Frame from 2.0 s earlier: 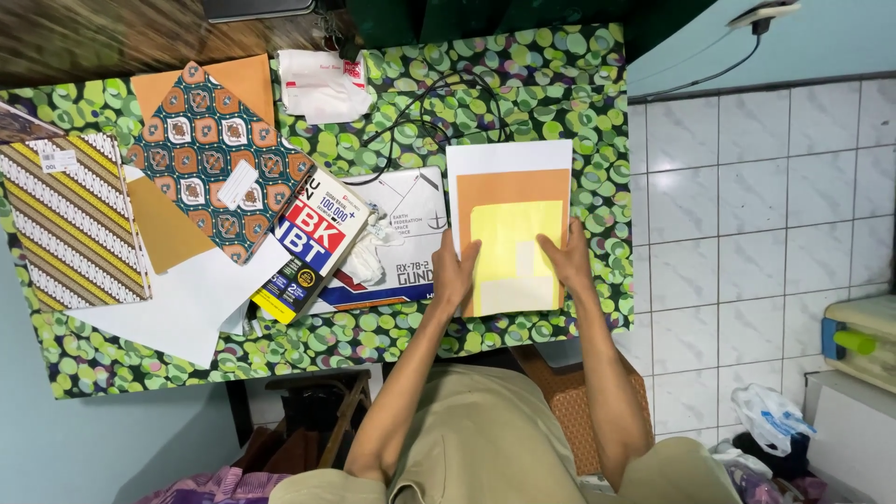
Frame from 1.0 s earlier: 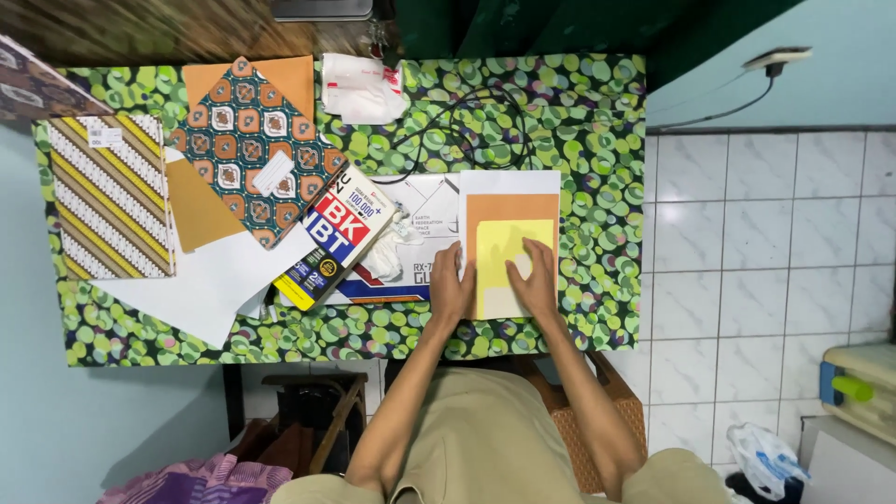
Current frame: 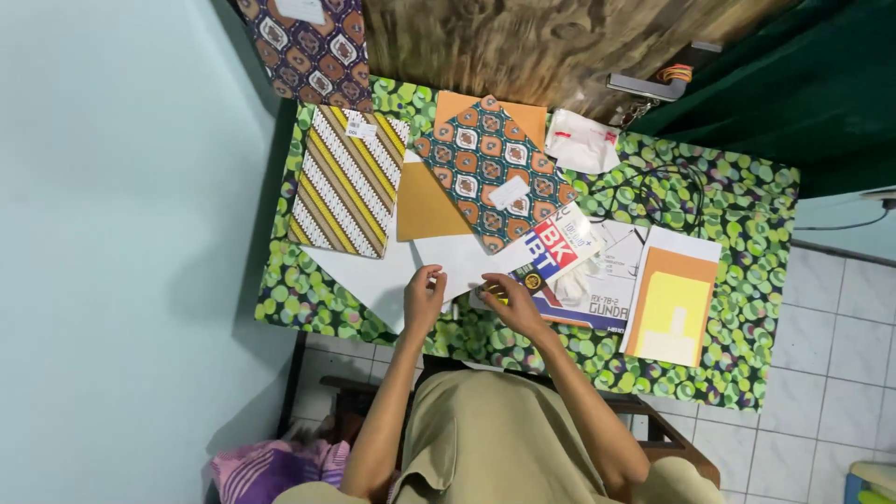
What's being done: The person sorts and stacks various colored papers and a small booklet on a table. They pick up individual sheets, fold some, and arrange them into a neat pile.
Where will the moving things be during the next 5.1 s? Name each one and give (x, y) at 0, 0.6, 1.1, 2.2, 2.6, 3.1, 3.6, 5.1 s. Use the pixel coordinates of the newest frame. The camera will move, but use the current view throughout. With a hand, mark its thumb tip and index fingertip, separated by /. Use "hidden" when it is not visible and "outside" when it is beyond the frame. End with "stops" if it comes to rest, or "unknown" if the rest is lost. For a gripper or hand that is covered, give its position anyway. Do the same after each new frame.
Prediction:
stack of white and orange papers: (672, 295) (672, 295) (672, 295) (672, 295) (672, 295) (672, 295) (673, 295) (755, 303)
bright yellow sticker sheets: (672, 316) (672, 316) (672, 316) (672, 316) (672, 316) (672, 316) (673, 318) (757, 334)
white sheet of paper: (462, 263) (456, 260) (459, 263) (493, 223) (557, 252) (654, 261) (617, 274) (629, 265)
left hand: (443, 274)/(441, 269) (420, 287)/(421, 266) (410, 256)/(411, 243) (422, 232)/(431, 229) (519, 249)/(519, 242) (629, 268)/(619, 250) (593, 276)/(580, 265) (601, 274)/(589, 254)
right hand: (482, 294)/(482, 276) (467, 282)/(455, 272) (469, 286)/(456, 278) (540, 256)/(546, 235) (607, 272)/(604, 271) (668, 312)/(695, 309) (663, 317)/(705, 315) (757, 323)/(761, 318)

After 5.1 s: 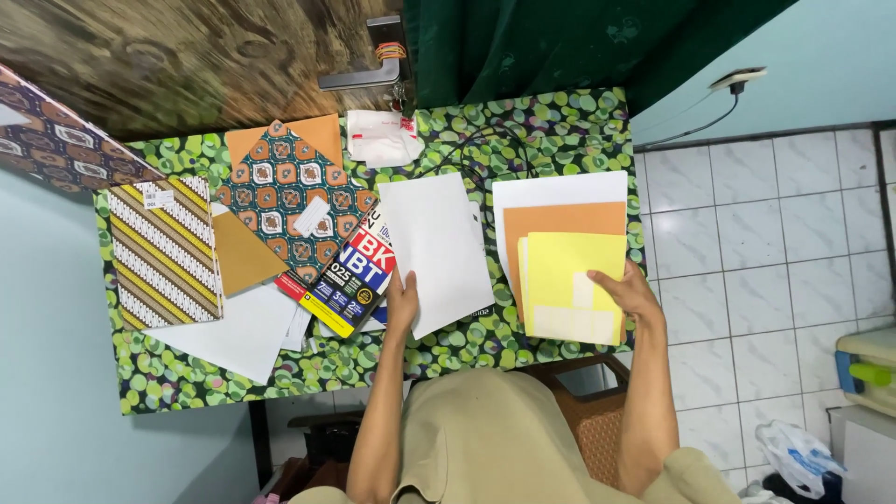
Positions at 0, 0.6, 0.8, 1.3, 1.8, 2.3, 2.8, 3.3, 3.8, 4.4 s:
stack of white and orange papers: (563, 256) (464, 265) (453, 265) (499, 254) (543, 252) (572, 257) (580, 276) (576, 270) (572, 264) (567, 252)
bright yellow sticker sheets: (574, 287) (476, 288) (463, 292) (494, 281) (533, 263) hidden hidden hidden hidden (565, 268)
white sheet of paper: (437, 253) (408, 248) (435, 203) (484, 201) (535, 216) (557, 226) (573, 265) (575, 273) (568, 261) (564, 238)
left hand: (411, 271)/(401, 253) (427, 278)/(412, 261) (431, 287)/(418, 260) (456, 286)/(457, 281) (496, 267)/(490, 257) (517, 268)/(520, 265) (525, 283)/(515, 256) (518, 290)/(531, 264) (522, 279)/(531, 267) (515, 285)/(523, 275)
right hand: (581, 272)/(589, 264) (485, 270)/(496, 261) (471, 272)/(486, 257) (514, 266)/(522, 249) (564, 257)/(579, 238) (587, 257)/(603, 237) (581, 268)/(605, 256) (578, 268)/(598, 264) (568, 263)/(578, 260) (568, 271)/(571, 262)

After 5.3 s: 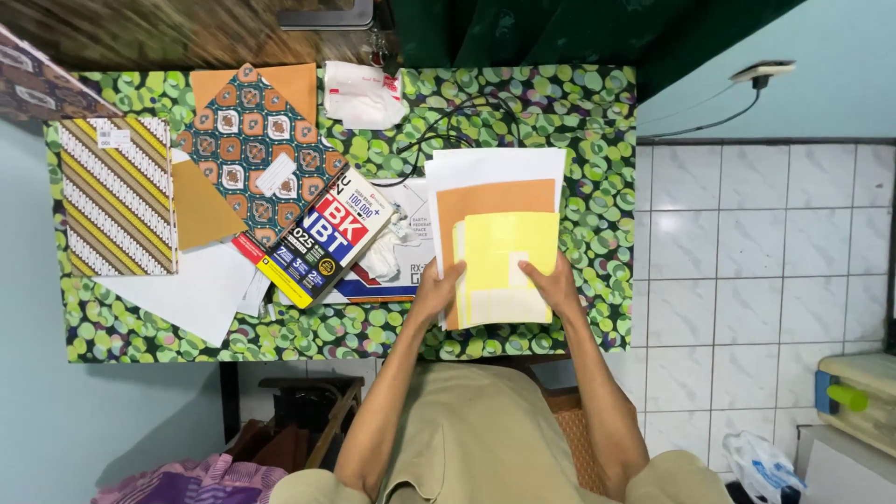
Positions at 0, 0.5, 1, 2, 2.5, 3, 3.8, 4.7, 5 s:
stack of white and orange papers: (497, 235) (401, 254) (181, 255) (79, 262) outside (67, 246) (252, 232) (232, 217) (206, 245)
bright yellow sticker sheets: (507, 267) (422, 283) (216, 282) (132, 283) (34, 270) (127, 272) (282, 262) (273, 259) (134, 244)
white sheet of paper: (476, 158) (352, 216) (202, 171) (100, 192) outside (94, 160) (286, 149) (276, 157) (292, 155)
brown envelope: (203, 211) (203, 211) (203, 211) (216, 203) (167, 243) (248, 220) (406, 197) (371, 219) (334, 232)
left hand: (464, 263)/(467, 257) (386, 283)/(380, 264) (143, 274)/(160, 278) (74, 286)/(83, 298) outside/(2, 282) (70, 277)/(87, 270) (246, 253)/(230, 241) (256, 258)/(251, 256) (85, 257)/(81, 256)
right hand: (513, 262)/(531, 253) (424, 275)/(440, 261) (238, 261)/(265, 264) (234, 223)/(231, 240) (194, 265)/(200, 286) (259, 247)/(266, 262) (437, 234)/(433, 232) (404, 243)/(402, 235) (366, 244)/(365, 240)

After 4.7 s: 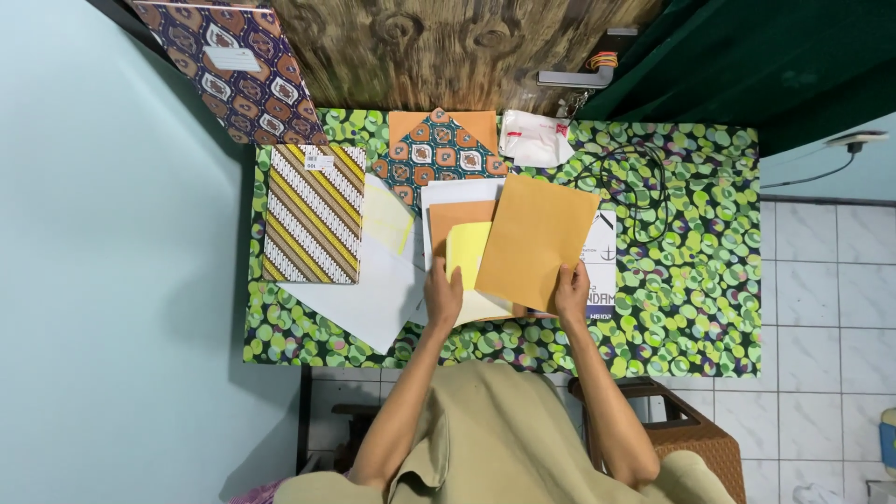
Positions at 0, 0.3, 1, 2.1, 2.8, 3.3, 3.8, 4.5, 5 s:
stack of white and orange papers: (455, 231) (449, 252) (473, 252) (511, 217) (510, 249) (509, 253) (507, 264) (507, 243) (433, 247)
bright yellow sticker sheets: (472, 272) (390, 248) (480, 262) (503, 241) (504, 261) hidden hidden (505, 260) (448, 278)
brown envelope: (536, 244) (500, 253) (480, 206) (512, 210) (511, 251) (510, 259) (510, 251) (510, 240) (426, 216)
left hand: (457, 270)/(451, 268) (363, 255)/(339, 256) (462, 259)/(418, 242) (469, 246)/(468, 246) (469, 268)/(474, 256) (477, 270)/(475, 248) (468, 272)/(480, 262) (463, 270)/(466, 273) (419, 285)/(416, 266)
right hand: (569, 265)/(566, 258) (535, 264)/(530, 262) (500, 270)/(525, 248) (529, 246)/(523, 237) (530, 268)/(529, 247) (519, 274)/(520, 253) (524, 270)/(519, 256) (522, 262)/(516, 258) (469, 265)/(471, 262)

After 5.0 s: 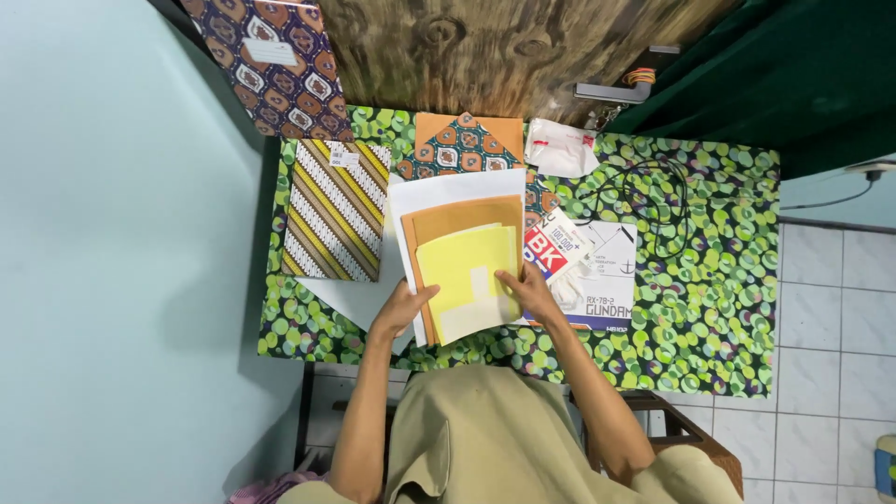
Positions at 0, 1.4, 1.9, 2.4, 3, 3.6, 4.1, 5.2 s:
stack of white and orange papers: (459, 252) (300, 243) (359, 245) (396, 254) (401, 250) (484, 251) (488, 251) (494, 253)
bright yellow sticker sheets: (469, 283) (319, 271) (379, 272) (413, 276) (420, 275) (461, 281) (527, 239) (530, 242)
brown envelope: (459, 221) (156, 178) (303, 204) (364, 212) (386, 213) (508, 208) (516, 217) (521, 228)
pale yellow label sheets: hidden (412, 232) (482, 247) (476, 245) (517, 246) (506, 273) (497, 278) (499, 281)
left hand: (438, 288)/(435, 269) (288, 279)/(276, 314) (338, 299)/(339, 282) (383, 289)/(378, 272) (385, 284)/(367, 286) (488, 269)/(466, 257) (481, 256)/(449, 267) (483, 265)/(457, 259)
right hand: (493, 272)/(495, 269) (438, 265)/(440, 268) (520, 255)/(527, 253) (503, 252)/(507, 255) (549, 251)/(548, 243) (529, 261)/(536, 251) (514, 275)/(530, 253) (499, 283)/(532, 264)

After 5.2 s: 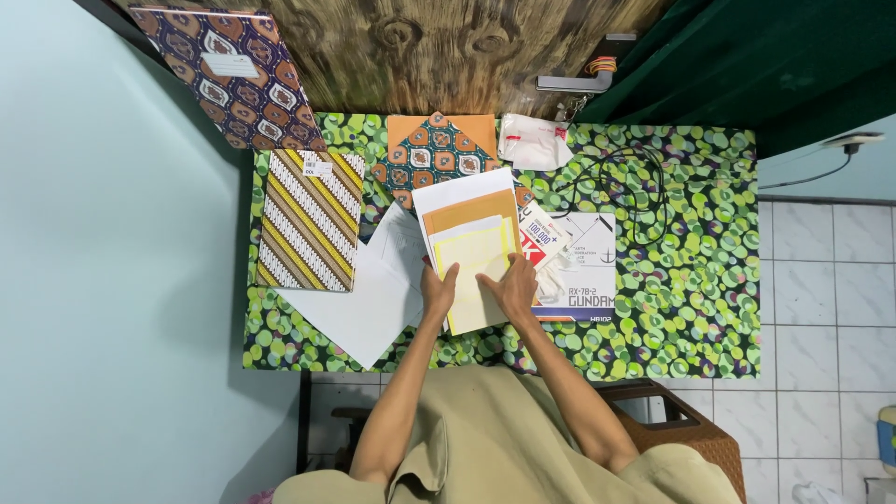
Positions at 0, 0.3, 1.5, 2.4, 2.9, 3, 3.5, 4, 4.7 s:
bright yellow sticker sheets: (505, 235) (505, 235) (505, 235) (484, 267) (494, 270) (494, 269) (510, 267) (491, 316) (470, 285)
pale yellow label sheets: (475, 276) (474, 276) (476, 276) (420, 273) (430, 287) (433, 286) (410, 279) (438, 273) (462, 234)
left hand: (459, 261)/(435, 257) (447, 267)/(423, 251) (458, 266)/(446, 252) (393, 271)/(394, 281) (409, 273)/(407, 271) (414, 272)/(411, 268) (382, 269)/(379, 270) (430, 264)/(429, 258) (442, 244)/(447, 243)
right hand: (478, 278)/(510, 256) (479, 278)/(510, 258) (478, 276)/(510, 257) (487, 266)/(513, 247) (473, 267)/(483, 214) (476, 268)/(483, 217) (526, 260)/(522, 254) (502, 283)/(490, 274) (484, 260)/(482, 248)

